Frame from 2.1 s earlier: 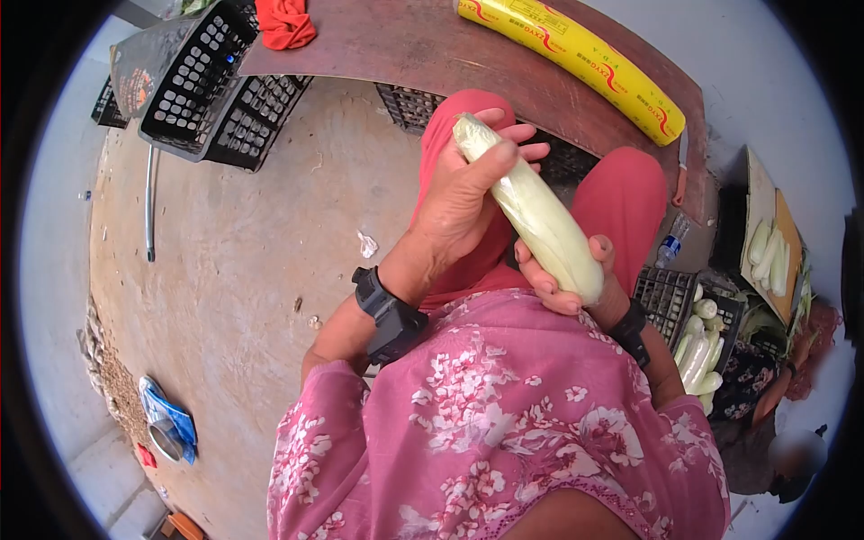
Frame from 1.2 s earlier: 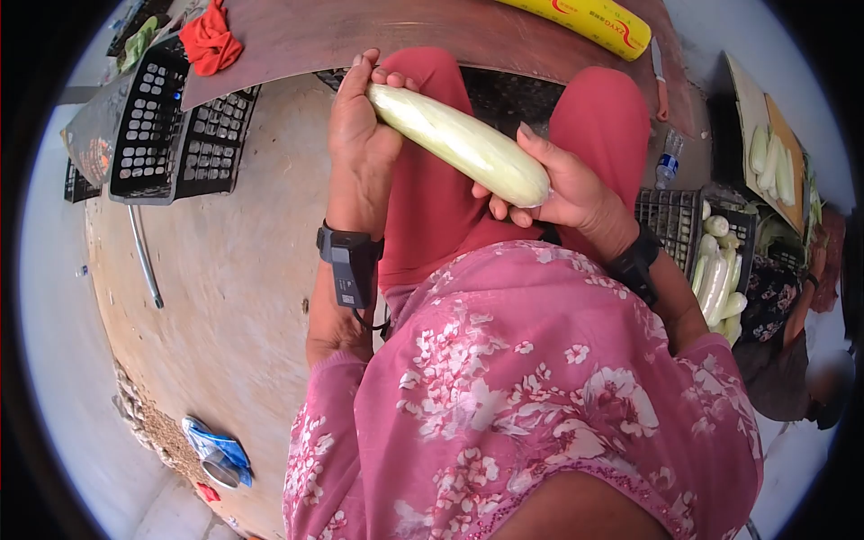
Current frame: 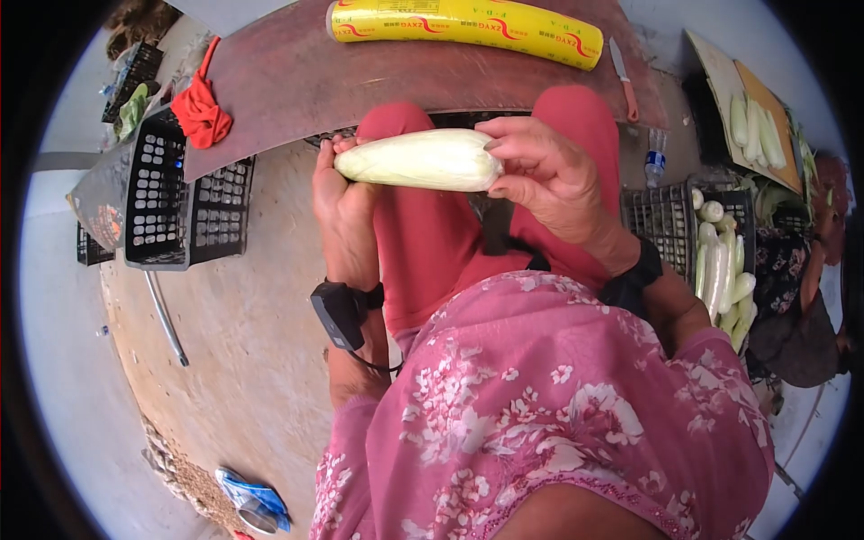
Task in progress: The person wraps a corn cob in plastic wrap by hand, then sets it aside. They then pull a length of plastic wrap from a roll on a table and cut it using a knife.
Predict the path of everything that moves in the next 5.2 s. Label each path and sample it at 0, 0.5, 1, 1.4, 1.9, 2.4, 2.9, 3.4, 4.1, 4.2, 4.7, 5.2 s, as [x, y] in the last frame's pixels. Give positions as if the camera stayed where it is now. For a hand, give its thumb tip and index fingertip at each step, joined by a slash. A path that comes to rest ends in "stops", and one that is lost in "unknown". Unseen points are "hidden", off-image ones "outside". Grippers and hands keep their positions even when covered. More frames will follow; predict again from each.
plastic-wrapped corn cob: [420, 161] [418, 154] [421, 151] [411, 145] [410, 144] [413, 149] [416, 150] [421, 153] [434, 153] [437, 156] [428, 154] [462, 145]
left hand: [327, 139]/[336, 145] [325, 142]/[334, 146] [328, 137]/[335, 148] [323, 139]/[340, 148] [322, 146]/[332, 149] [320, 144]/[330, 149] [324, 141]/[333, 149] [323, 142]/[333, 149] [320, 138]/[335, 142] [323, 133]/[338, 136] [331, 105]/[349, 111] [330, 84]/[381, 66]
right hand: [494, 184]/[493, 149] [483, 186]/[504, 135] [479, 213]/[498, 93] [457, 170]/[456, 105] [471, 151]/[454, 112] [483, 157]/[464, 111] [493, 149]/[490, 130] [505, 149]/[515, 143] [548, 170]/[554, 151] [527, 169]/[538, 123] [474, 198]/[473, 133] [506, 225]/[492, 174]

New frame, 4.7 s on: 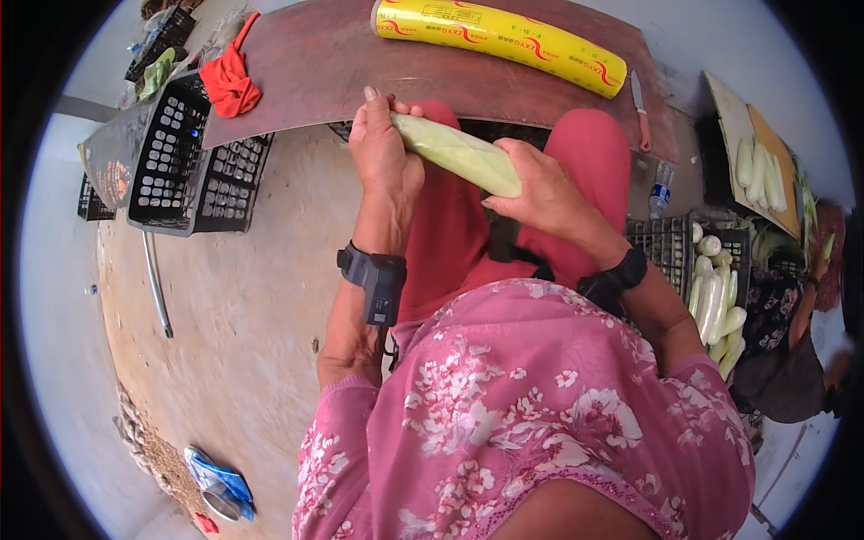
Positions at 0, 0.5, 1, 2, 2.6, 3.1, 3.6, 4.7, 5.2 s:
plastic-wrapped corn cob: [456, 153] [492, 147] [546, 177] [751, 288] [744, 264] [733, 279] [749, 271] hidden hidden
left hand: [372, 91]/[387, 100] [380, 68]/[428, 61] [507, 73]/[512, 82] [423, 47]/[423, 59] [426, 48]/[428, 59] [428, 49]/[431, 61] [400, 6]/[410, 17] [407, 8]/outside [399, 19]/[398, 25]
right hand: [492, 201]/[500, 140] [522, 228]/[513, 180] [557, 249]/[549, 213] [735, 298]/[738, 310] [743, 294]/[756, 281] [737, 307]/[747, 301] [750, 289]/[756, 285] [593, 77]/[598, 43] [604, 44]/[608, 39]

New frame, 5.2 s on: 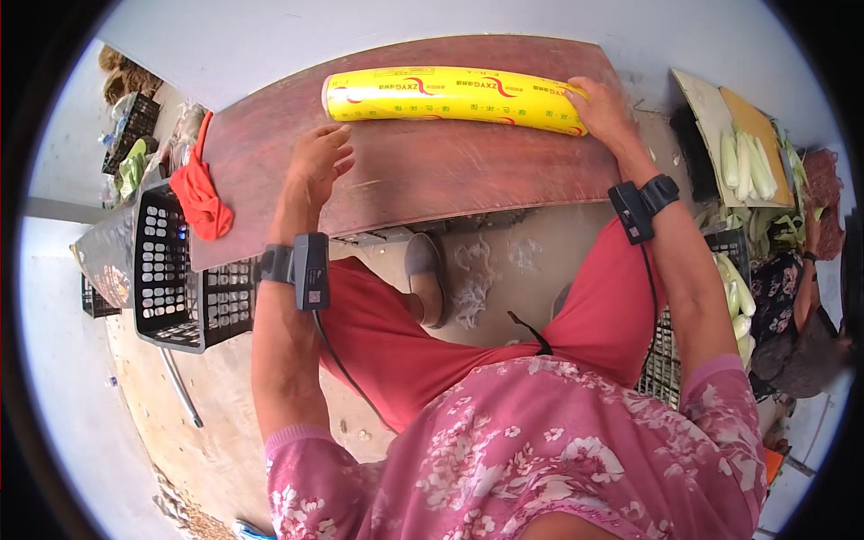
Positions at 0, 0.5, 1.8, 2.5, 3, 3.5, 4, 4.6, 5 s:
left hand: [347, 125]/[349, 127] [378, 125]/[378, 121] [421, 117]/[423, 116] [413, 107]/[416, 107] [413, 114]/[416, 115] [411, 115]/[415, 117] [420, 113]/[421, 110] [420, 122]/[425, 121] [430, 136]/[430, 138]
right hand: [568, 92]/[571, 81] [567, 86]/[567, 82] [563, 75]/[560, 75] [564, 74]/[560, 75] [563, 73]/[558, 74] [563, 71]/[561, 73] [490, 93]/[490, 84] [399, 106]/[408, 105] [394, 111]/[399, 98]

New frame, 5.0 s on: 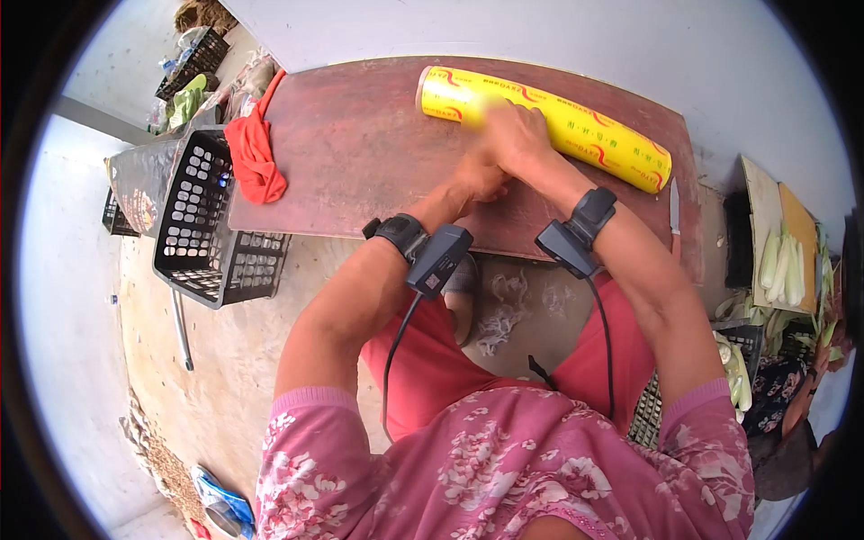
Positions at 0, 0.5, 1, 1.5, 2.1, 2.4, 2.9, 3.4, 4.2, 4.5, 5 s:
yellow roll of plastic wrap: [551, 120] [557, 80] [557, 88] [551, 115] [552, 119] stops
left hand: [515, 169]/[514, 170] [491, 160]/[489, 164] [481, 151]/[478, 152] [447, 122]/[424, 97] [448, 122]/[424, 95] [447, 123]/[423, 94] [447, 126]/[419, 97] [448, 126]/[419, 96] [452, 116]/[460, 96] [464, 118]/[472, 108] [466, 124]/[469, 125]
right hand: [486, 133]/[494, 121] [532, 90]/[539, 56] [563, 111]/[574, 71] [572, 151]/[576, 109] [522, 144]/[520, 114] [523, 129]/[521, 117] [518, 133]/[523, 122] [520, 128]/[524, 123] [523, 136]/[509, 136] stops

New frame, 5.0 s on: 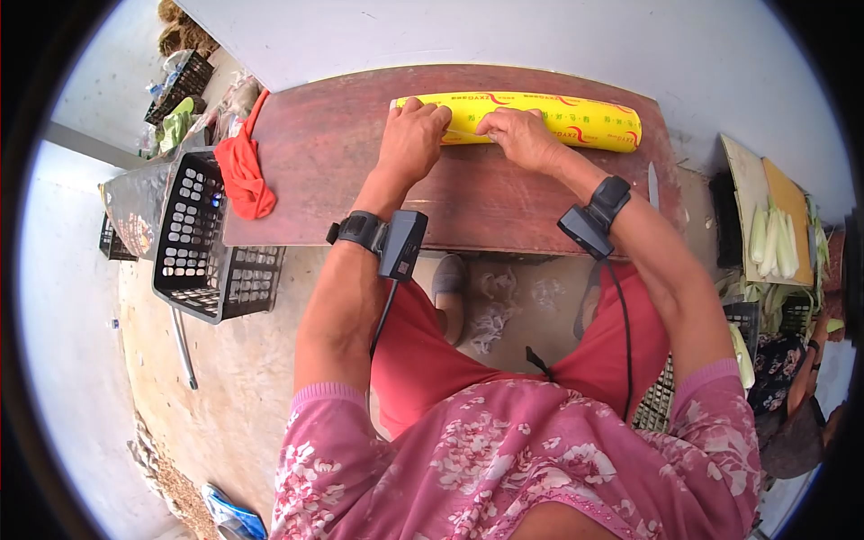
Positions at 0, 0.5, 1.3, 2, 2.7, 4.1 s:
left hand: [438, 128]/[440, 128] [421, 128]/[422, 127] [416, 145]/[417, 142] [410, 161]/[410, 154] [411, 179]/[414, 173] [407, 175]/[411, 166]
right hand: [494, 134]/[484, 135] [496, 141]/[486, 144] [496, 140]/[489, 138] [495, 138]/[483, 141] [497, 144]/[480, 143] [500, 151]/[496, 147]

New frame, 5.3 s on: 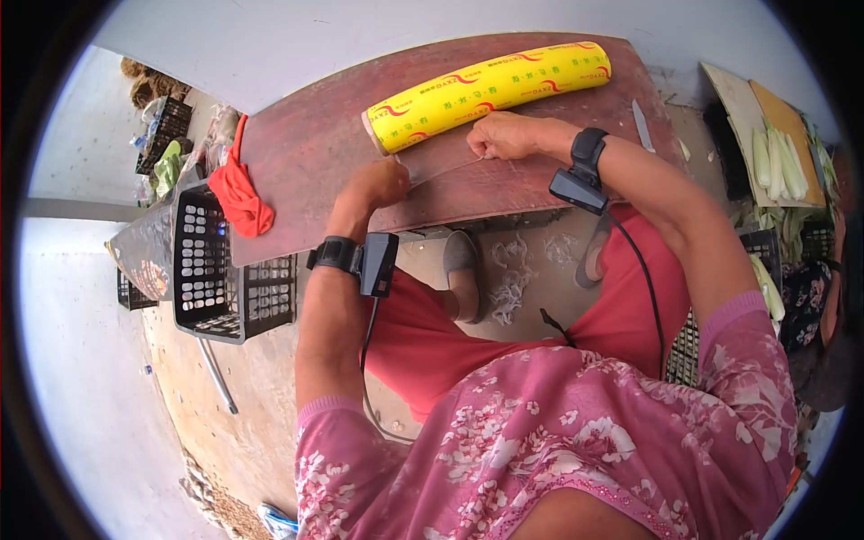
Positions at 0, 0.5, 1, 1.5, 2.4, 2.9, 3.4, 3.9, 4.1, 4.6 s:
right hand: [488, 155]/[487, 151] [513, 178]/[503, 173] [525, 187]/[509, 178] [497, 134]/[493, 122] [474, 130]/[474, 130] [501, 140]/[501, 137] [474, 129]/[475, 128] [496, 139]/[498, 137] [499, 144]/[502, 141] [497, 145]/[495, 141]

